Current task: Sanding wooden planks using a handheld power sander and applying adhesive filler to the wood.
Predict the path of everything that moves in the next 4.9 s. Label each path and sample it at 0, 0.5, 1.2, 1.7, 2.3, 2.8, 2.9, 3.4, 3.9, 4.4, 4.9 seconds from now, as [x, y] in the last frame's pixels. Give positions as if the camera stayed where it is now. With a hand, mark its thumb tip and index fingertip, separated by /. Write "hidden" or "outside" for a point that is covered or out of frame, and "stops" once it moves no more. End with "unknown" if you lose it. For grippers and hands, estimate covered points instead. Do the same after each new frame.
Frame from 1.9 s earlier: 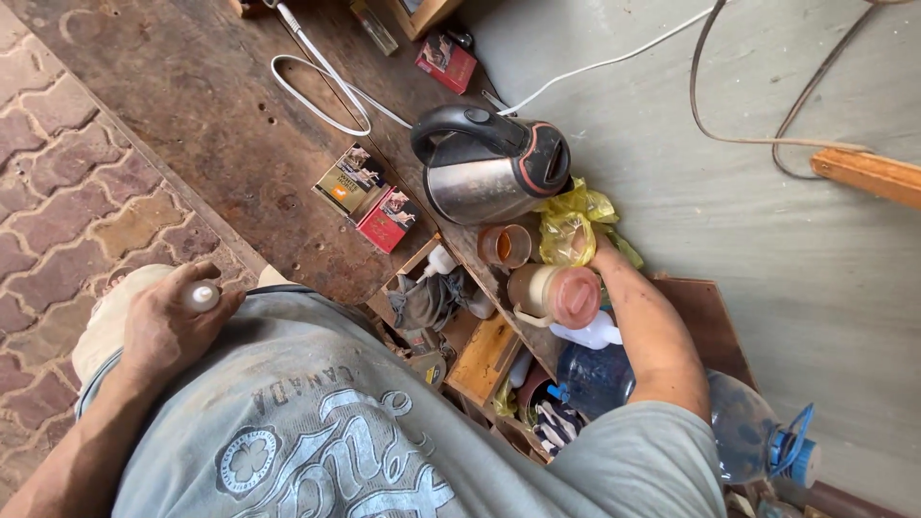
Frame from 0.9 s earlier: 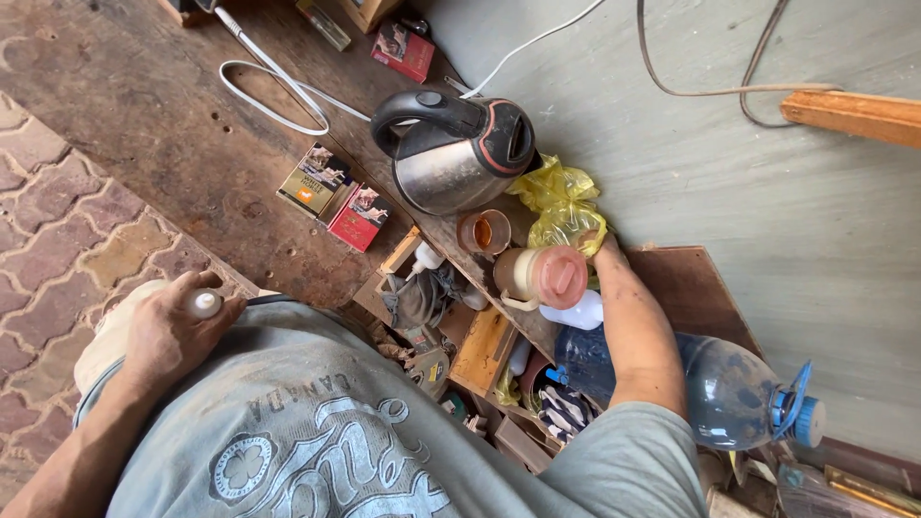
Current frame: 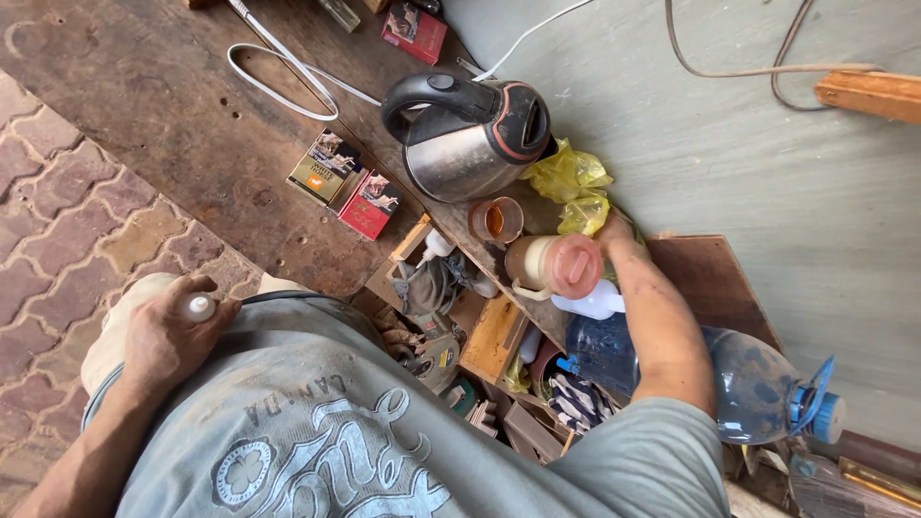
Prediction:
small white glue bottle: [199, 308] [236, 294] [245, 288] [202, 291] [250, 290] [362, 470] outside outside outside outside outside
yellow plastic bag: [574, 187] [572, 188] [565, 159] [584, 176] [570, 177] hidden hidden hidden hidden hidden hidden
left hand: [229, 311]/[210, 290] [268, 296]/[249, 268] [285, 292]/[273, 274] [243, 282]/[223, 270] [286, 305]/[277, 275] [374, 498]/[359, 463] outside/[378, 513] outside outside outside outside
right hand: [593, 235]/[590, 238] [593, 167]/[591, 164] [546, 166]/[549, 168] [562, 146]/[570, 152] [607, 199]/[610, 194] [417, 517]/[418, 505] outside outside outside outside outside

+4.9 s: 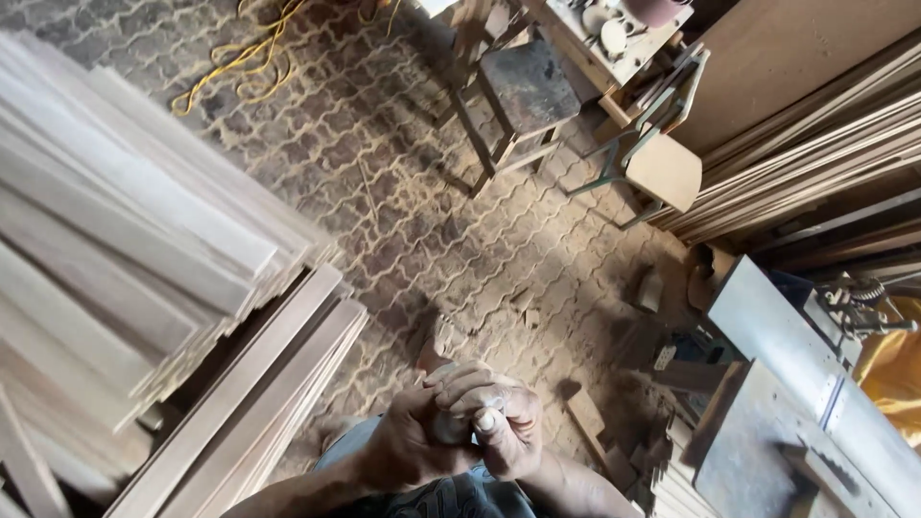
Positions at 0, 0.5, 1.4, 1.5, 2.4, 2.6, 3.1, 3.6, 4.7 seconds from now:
small white glue bottle: [452, 424] [585, 162] outside outside hidden hidden hidden hidden outside
dark metal scissors: hidden hidden [553, 5] [554, 0] outside outside outside outside outside
left hand: [480, 453]/[492, 403] [588, 195]/[595, 176] [552, 6]/[549, 8] [545, 0]/[544, 1] outside outside outside outside outside
right hand: [478, 419]/[450, 415] [615, 133]/[588, 143] outside outside outside outside outside outside outside

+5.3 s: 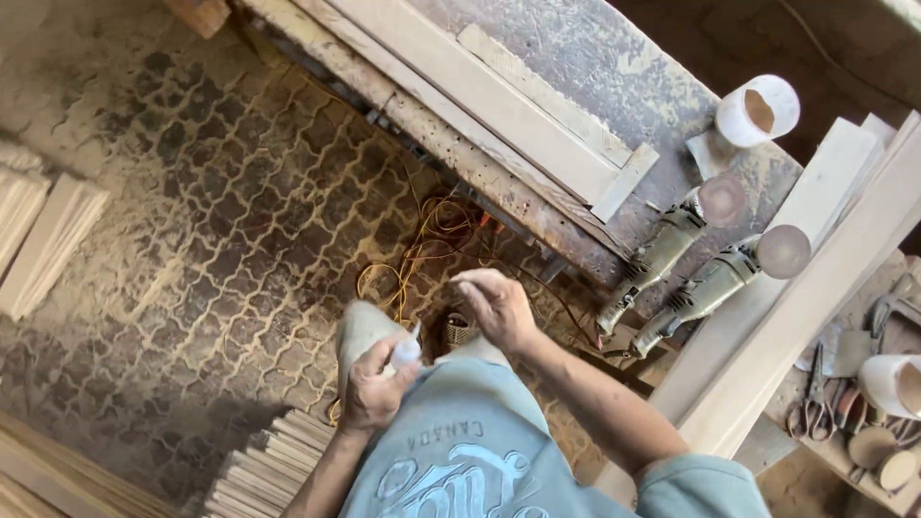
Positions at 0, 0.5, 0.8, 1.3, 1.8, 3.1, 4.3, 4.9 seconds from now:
small white glue bottle: [406, 353] [342, 31] [391, 32] [491, 107] [668, 166] hidden hidden [688, 155]
olive power sander with yellow-rimmed disc: [665, 250] [665, 250] [665, 250] [665, 250] [665, 250] [566, 138] [462, 95] [456, 47]
left hand: [417, 366]/[413, 342] [354, 75]/[349, 57] [396, 71]/[394, 57] [489, 150]/[493, 129] [524, 174]/[519, 157] [468, 193]/[479, 189] [392, 189]/[395, 184] [398, 161]/[409, 157]
right hand: [459, 288]/[451, 285] [401, 117]/[448, 81] [415, 121]/[456, 82] [489, 176]/[511, 159] [653, 175]/[676, 178] [533, 103]/[534, 112] [443, 111]/[435, 107] [436, 58]/[437, 60]

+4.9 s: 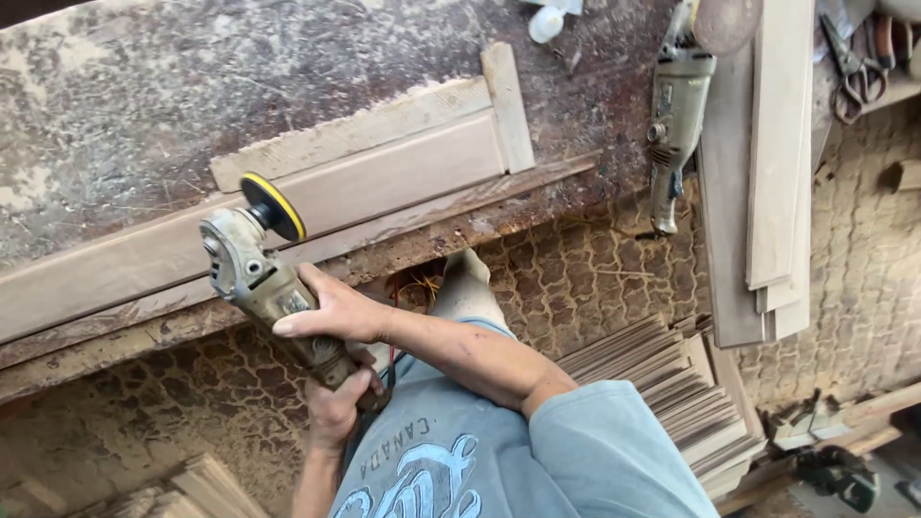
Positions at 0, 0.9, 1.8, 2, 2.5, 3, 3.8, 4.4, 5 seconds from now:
small white glue bottle: [545, 24] [545, 24] [492, 210] [480, 196] [479, 192] [487, 184] [486, 188] [487, 185] [468, 212]
olive power sander with yellow-rimmed disc: [276, 295] [217, 285] [227, 267] stops
left hand: [361, 380]/[360, 357] [306, 346]/[290, 347] [505, 203]/[495, 209] [492, 189]/[486, 204] [494, 190]/[482, 200] [504, 175]/[495, 191] [499, 181]/[493, 200] [499, 178]/[494, 196] [480, 205]/[475, 199]
right hand: [284, 336]/[269, 285] [437, 172]/[456, 153] [499, 206]/[502, 193] [546, 143]/[556, 119] [552, 129]/[565, 96] [554, 129]/[568, 97] [553, 129]/[566, 98] [553, 129]/[565, 97] outside

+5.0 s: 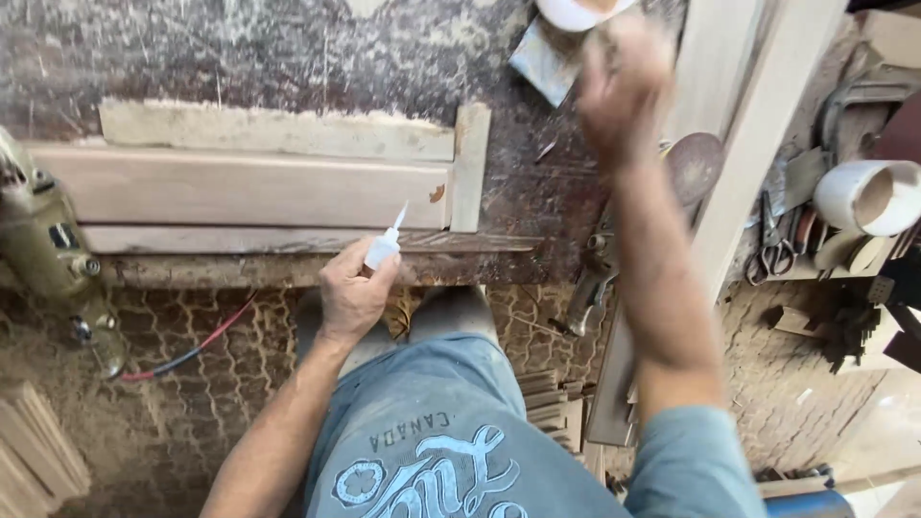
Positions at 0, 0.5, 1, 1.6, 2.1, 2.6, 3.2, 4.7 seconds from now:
small white glue bottle: [381, 252] [340, 287] [353, 274] [351, 276] [353, 269] [391, 242] [402, 236] [593, 180]
olive power sander with yellow-rimmed disc: [46, 245] [46, 245] [46, 245] [46, 245] [46, 245] [46, 245] [46, 245] [63, 215]
left hand: [393, 255]/[390, 246] [352, 287]/[340, 274] [362, 275]/[351, 257] [362, 274]/[350, 259] [365, 273]/[356, 258] [403, 237]/[398, 253] [422, 233]/[402, 251] [154, 298]/[140, 290]

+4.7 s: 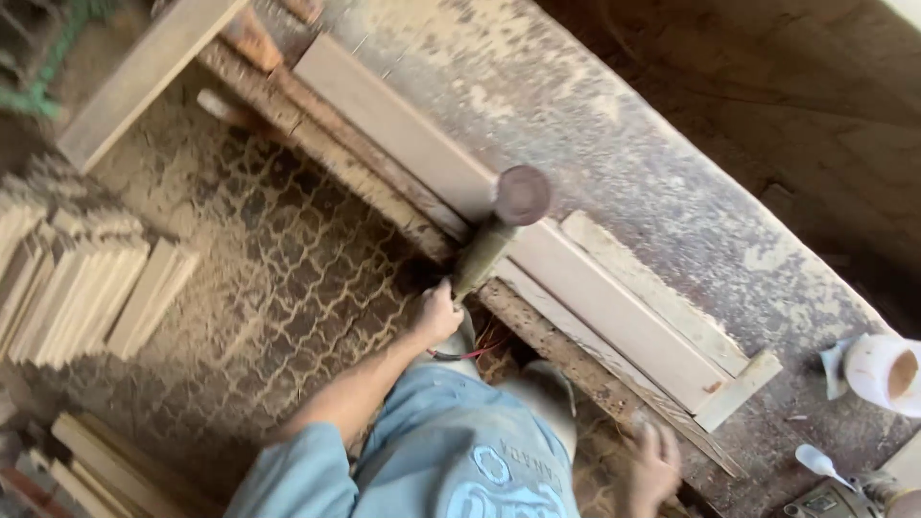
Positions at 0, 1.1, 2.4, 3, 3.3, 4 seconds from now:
olive power sander with yellow-rimmed disc: [489, 245] [487, 272] [662, 407] [687, 426] [632, 390] [664, 440]
left hand: [453, 311]/[448, 299] [425, 365]/[422, 342] [624, 455]/[593, 483] [641, 470]/[604, 487] [595, 440]/[574, 470] [572, 454]/[554, 460]
right hand: [649, 432]/[655, 426] [457, 292]/[472, 274] [643, 410]/[640, 393] [655, 416]/[654, 401] [618, 403]/[615, 387] [622, 426]/[623, 418]

